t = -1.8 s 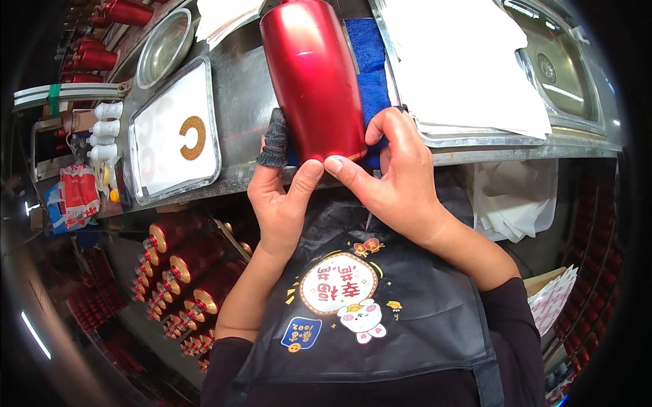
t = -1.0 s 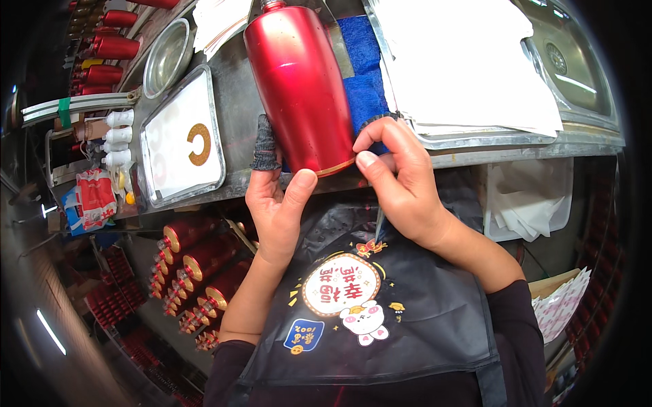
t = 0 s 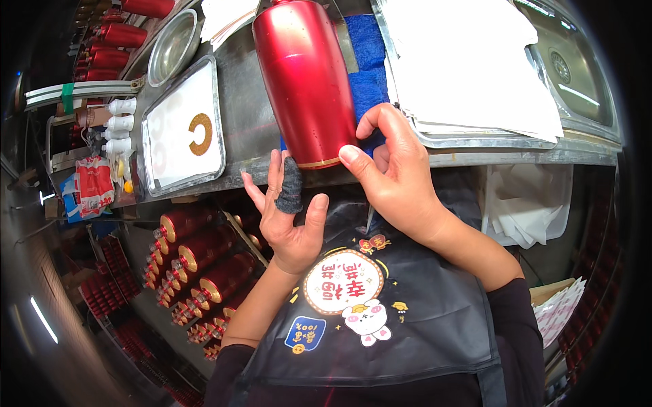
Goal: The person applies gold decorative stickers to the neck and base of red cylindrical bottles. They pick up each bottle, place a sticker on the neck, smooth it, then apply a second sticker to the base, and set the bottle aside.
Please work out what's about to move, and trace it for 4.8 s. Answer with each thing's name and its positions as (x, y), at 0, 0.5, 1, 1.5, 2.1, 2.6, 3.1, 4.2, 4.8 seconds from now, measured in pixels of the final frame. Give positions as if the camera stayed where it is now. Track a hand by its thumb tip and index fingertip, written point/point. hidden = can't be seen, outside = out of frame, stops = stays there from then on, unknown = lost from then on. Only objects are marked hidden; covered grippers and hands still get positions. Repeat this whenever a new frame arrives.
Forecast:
red bottle: (306, 81) (303, 80) (294, 80) (301, 77) (315, 70) (321, 74) (324, 83) (314, 81) (311, 79)
white paper cover sheet: (467, 66) (467, 66) (467, 66) (467, 66) (467, 66) (464, 35) (495, 31) (598, 188) (527, 205)
small blue scraper card: (370, 218) (367, 217) (376, 207) (377, 231) hidden hidden (544, 101) (588, 236) (550, 168)
left hand: (324, 198)/(301, 163) (323, 191)/(313, 161) (325, 182)/(310, 184) (339, 148)/(296, 93) (334, 149)/(313, 103) (342, 151)/(310, 101) (344, 162)/(308, 109) (334, 157)/(298, 107) (332, 157)/(295, 107)
right hand: (345, 152)/(364, 136) (345, 148)/(358, 135) (368, 153)/(357, 131) (369, 179)/(357, 160) (376, 190)/(348, 173) (440, 119)/(439, 103) (554, 44)/(551, 48) (599, 217)/(604, 205) (549, 121)/(564, 122)

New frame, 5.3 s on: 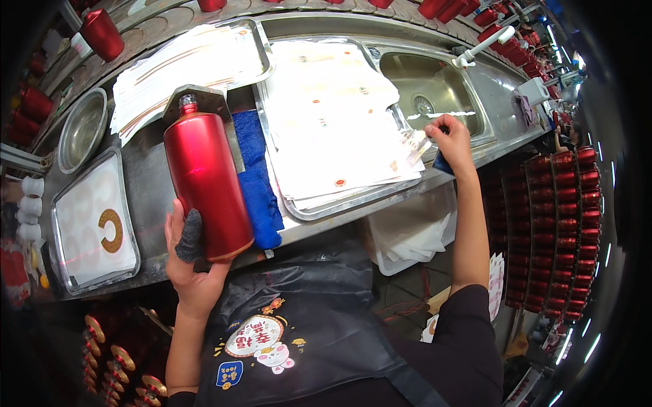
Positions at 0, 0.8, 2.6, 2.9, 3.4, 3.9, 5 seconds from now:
red bottle: (207, 183) (220, 180) (209, 181) stops
gold-lettered label decal: (411, 146) (429, 113) (217, 186) stops
small blue scraper card: (443, 164) (457, 130) (303, 248) (291, 255) hidden hidden hidden
left hand: (229, 248)/(199, 211) (243, 251)/(228, 216) (184, 231)/(176, 217) (180, 224)/(148, 188) (217, 235)/(183, 181) (225, 228)/(194, 174) (226, 234)/(184, 175)
right hand: (427, 128)/(431, 129) (444, 98)/(445, 101) (272, 203)/(270, 206) (266, 206)/(266, 159) (244, 223)/(226, 160) (225, 213)/(205, 147) (228, 217)/(209, 147)

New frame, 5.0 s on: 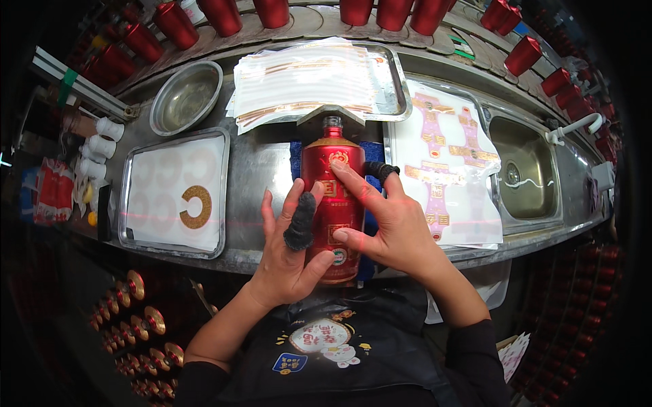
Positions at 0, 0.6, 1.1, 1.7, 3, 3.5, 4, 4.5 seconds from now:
left hand: (332, 256)/(315, 193) (319, 245)/(294, 181) unknown
right hand: (338, 241)/(340, 170) (346, 255)/(353, 192) (343, 248)/(346, 183) (357, 252)/(361, 184) (344, 235)/(346, 168) (349, 260)/(359, 185) (347, 241)/(347, 173) (345, 234)/(348, 157)

